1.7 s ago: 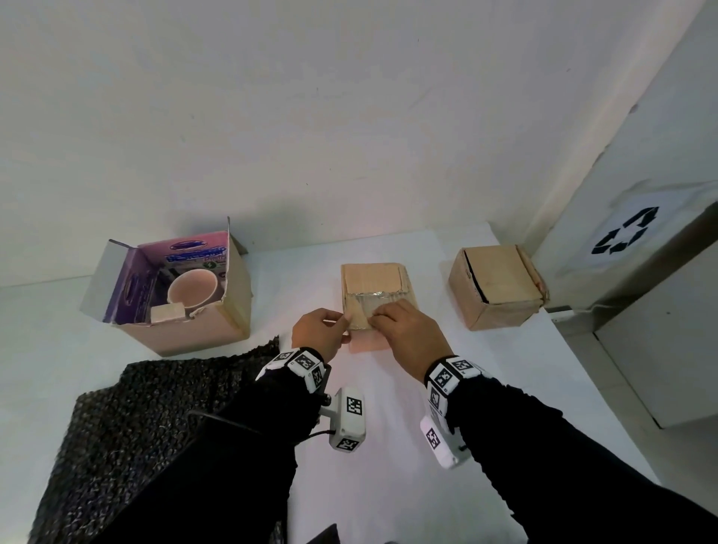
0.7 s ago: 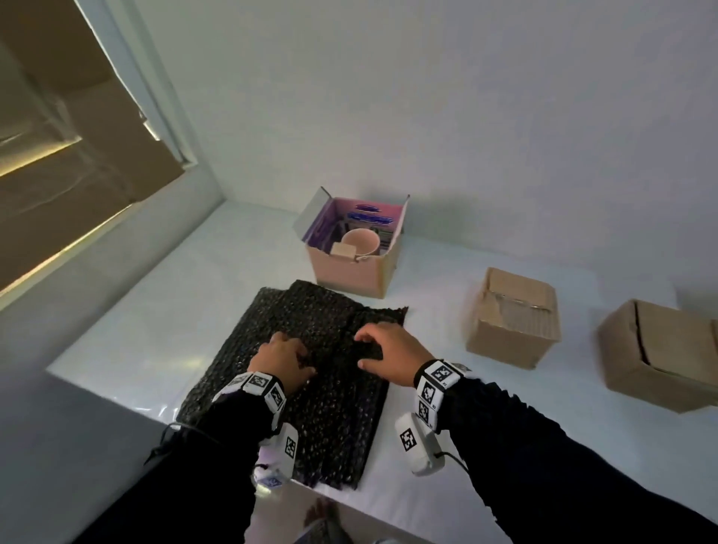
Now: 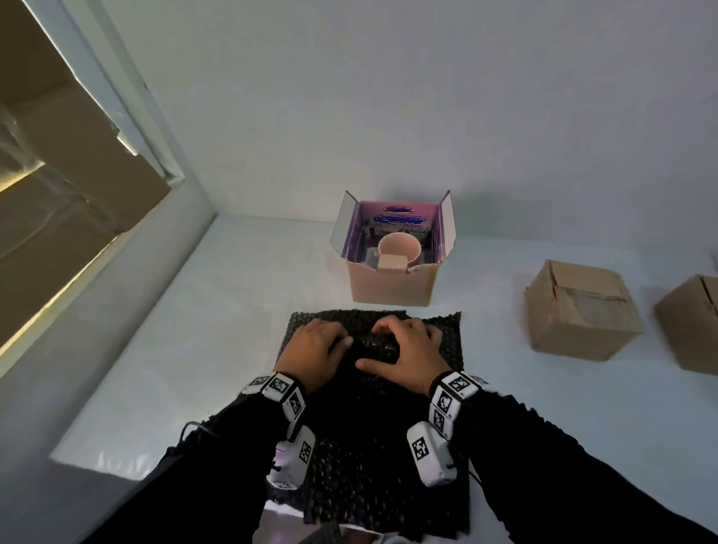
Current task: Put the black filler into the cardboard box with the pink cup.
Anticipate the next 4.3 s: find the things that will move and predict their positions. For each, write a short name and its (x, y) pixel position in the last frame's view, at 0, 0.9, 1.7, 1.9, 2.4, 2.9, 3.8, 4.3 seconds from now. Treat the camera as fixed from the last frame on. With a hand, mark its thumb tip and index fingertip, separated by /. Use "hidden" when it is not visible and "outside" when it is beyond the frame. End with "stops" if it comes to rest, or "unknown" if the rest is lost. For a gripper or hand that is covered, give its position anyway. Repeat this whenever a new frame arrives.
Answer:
black bubble wrap sheet: (361, 353) (382, 251) (379, 221) (375, 227) (374, 238) stops
black bubble wrap sheet: hidden (379, 395) (379, 395) (379, 395) (379, 395) (379, 395) (370, 388) (388, 311)
left hand: (352, 338)/(344, 343) (369, 236)/(373, 220) (357, 216)/(362, 204) (359, 233)/(359, 216) (359, 236)/(366, 220) (360, 235)/(361, 218) (358, 370)/(359, 332) (360, 283)/(371, 272)
right hand: (359, 360)/(374, 334) (381, 250)/(389, 227) (396, 209)/(384, 196) (391, 219)/(386, 206) (381, 229)/(380, 227) (389, 224)/(381, 222) (386, 364)/(383, 347) (372, 324)/(398, 273)

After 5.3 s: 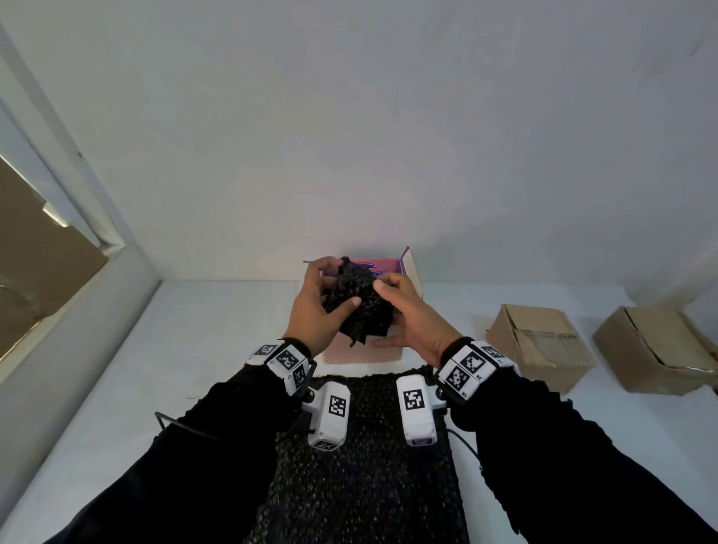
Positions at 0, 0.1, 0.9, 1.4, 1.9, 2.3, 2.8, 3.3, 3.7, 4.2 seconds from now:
black bubble wrap sheet: (359, 303) (362, 294) (361, 284) (367, 286) (363, 288) (359, 289) (384, 283) stops
black bubble wrap sheet: (365, 471) (365, 471) (365, 471) (365, 471) (365, 471) (365, 471) (365, 471) (351, 480) (360, 440) (372, 364)
left hand: (358, 298)/(341, 268) (361, 291)/(352, 261) (343, 286)/(355, 272) (348, 303)/(357, 294) (345, 303)/(345, 295) (342, 305)/(346, 297) (345, 313)/(357, 311) (335, 421)/(341, 415) (351, 414)/(330, 364) (376, 348)/(371, 335)
right hand: (374, 285)/(372, 285) (367, 282)/(374, 271) (372, 277)/(364, 261) (373, 284)/(375, 273) (381, 282)/(377, 275) (378, 287)/(374, 280) (368, 300)/(359, 296) (372, 485)/(372, 438) (405, 373)/(404, 368) (387, 343)/(390, 321)

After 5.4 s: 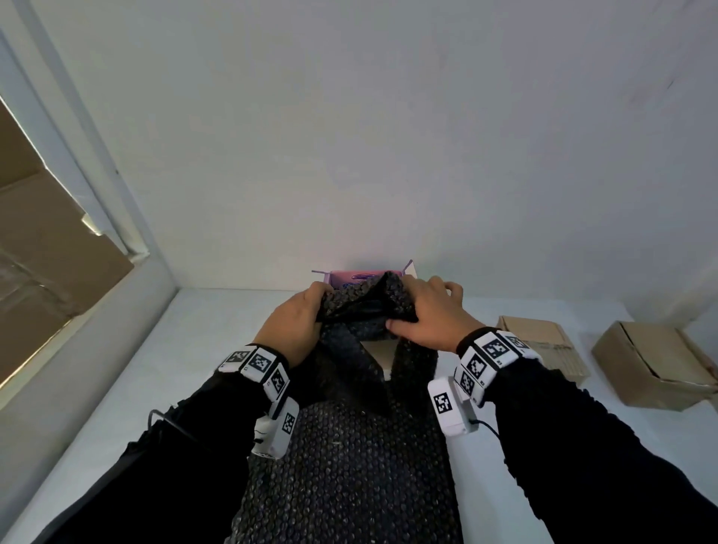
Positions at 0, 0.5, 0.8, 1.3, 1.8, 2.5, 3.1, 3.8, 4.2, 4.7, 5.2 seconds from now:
black bubble wrap sheet: (365, 314) (363, 277) (365, 268) (359, 255) (369, 317) (372, 304) (355, 298) (367, 298) (357, 287) (370, 313) (380, 317)
left hand: (323, 321)/(330, 295) (314, 289)/(321, 258) (312, 270)/(316, 250) (320, 266)/(327, 236) (340, 304)/(344, 281) (345, 305)/(349, 296) (349, 329)/(366, 326) (341, 312)/(348, 300) (350, 318)/(361, 314) (342, 305)/(351, 297) (360, 328)/(364, 321)
right hand: (390, 316)/(393, 288) (411, 267)/(390, 244) (410, 260)/(402, 243) (381, 251)/(390, 234) (388, 308)/(387, 295) (368, 323)/(388, 328) (380, 319)/(373, 305) (386, 325)/(384, 327) (377, 293)/(377, 275) (391, 298)/(396, 301) (388, 290)/(391, 288)

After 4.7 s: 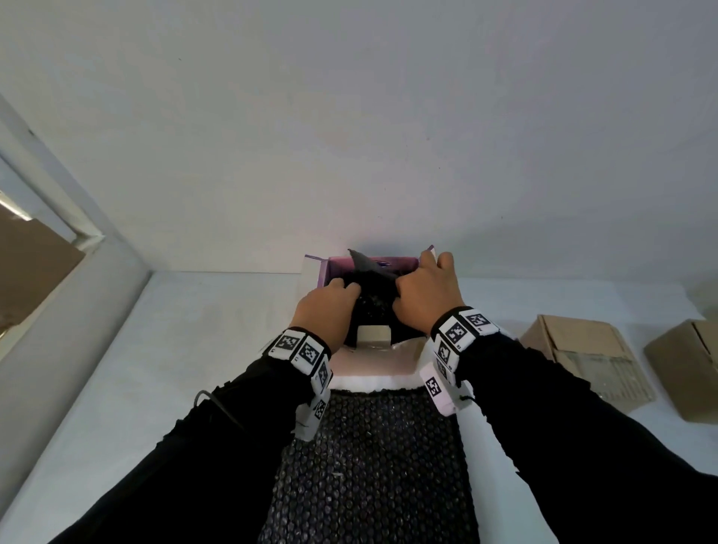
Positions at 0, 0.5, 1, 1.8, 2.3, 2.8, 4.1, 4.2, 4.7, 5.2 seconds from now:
black bubble wrap sheet: (376, 297) (388, 302) (400, 312) (401, 327) (394, 335) (396, 334) (401, 323) stops
left hand: (340, 308)/(352, 296) (364, 334)/(369, 323) (387, 346)/(378, 316) (382, 350)/(376, 327) (353, 360)/(372, 343) (393, 367)/(378, 336) (364, 308)/(351, 306) (365, 319)/(354, 310) (382, 327)/(359, 348) (379, 345)/(377, 335)
right hand: (403, 297)/(408, 299) (399, 285)/(403, 280) (398, 322)/(409, 308) (401, 316)/(398, 316) (393, 326)/(383, 320) (394, 323)/(399, 302) (406, 319)/(409, 302) (409, 320)/(408, 296) (410, 321)/(409, 302) (405, 311)/(407, 317)

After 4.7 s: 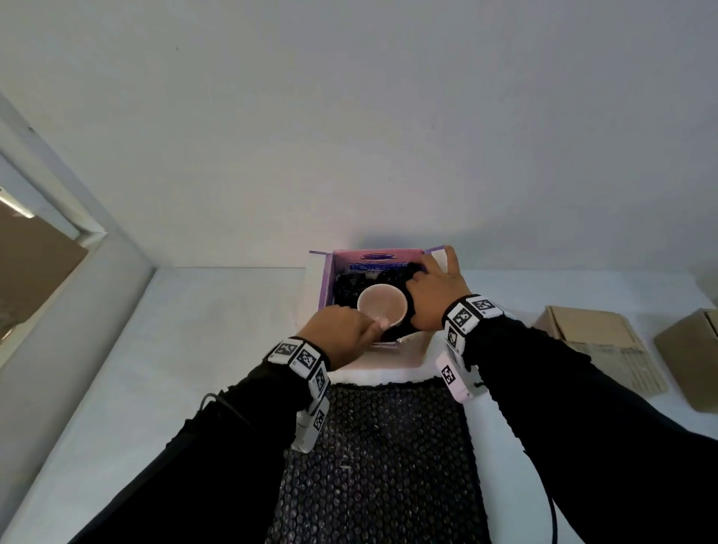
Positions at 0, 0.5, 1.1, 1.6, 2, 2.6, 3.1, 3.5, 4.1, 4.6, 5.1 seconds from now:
black bubble wrap sheet: (406, 320) (403, 320) (413, 291) stops
black bubble wrap sheet: (384, 463) (384, 463) (376, 508) (369, 487) (370, 439) (384, 360) (379, 287) (363, 276) (341, 297) (341, 303) (340, 304)
left hand: (388, 321)/(364, 342) (385, 339)/(382, 329) (376, 444)/(364, 431) (336, 444)/(340, 431) (368, 432)/(344, 394) (328, 358)/(326, 333) (327, 303)/(332, 286) (333, 331)/(342, 301) (354, 342)/(334, 342) (358, 351)/(335, 349) (335, 352)/(332, 348)
right hand: (415, 314)/(414, 295) (411, 304)/(413, 310) (393, 499)/(397, 438) (406, 416)/(397, 417) (391, 442)/(408, 408) (425, 328)/(416, 310) (421, 250)/(423, 229) (372, 249)/(368, 227) (346, 280)/(339, 267) (355, 282)/(344, 283) (361, 303)/(347, 309)

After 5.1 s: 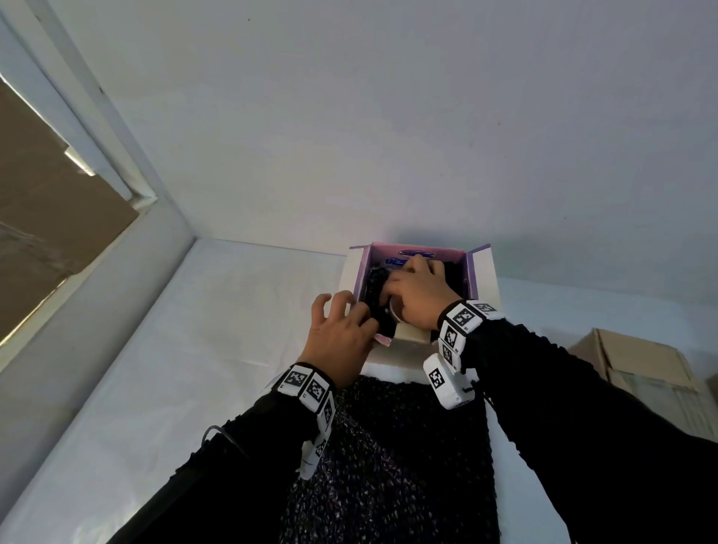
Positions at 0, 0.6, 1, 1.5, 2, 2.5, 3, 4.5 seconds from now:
black bubble wrap sheet: (398, 462) (398, 462) (398, 462) (398, 462) (398, 462) (388, 492) (379, 478) (425, 275)
left hand: (364, 344)/(362, 340) (355, 346)/(361, 343) (369, 313)/(370, 308) (385, 315)/(380, 293) (386, 316)/(376, 306) (369, 417)/(374, 398) (359, 446)/(358, 361) (391, 301)/(377, 292)
right hand: (396, 298)/(381, 302) (402, 327)/(390, 335) (398, 348)/(396, 344) (406, 346)/(422, 302) (413, 346)/(419, 311) (418, 458)/(423, 393) (421, 452)/(423, 436) (448, 302)/(450, 269)

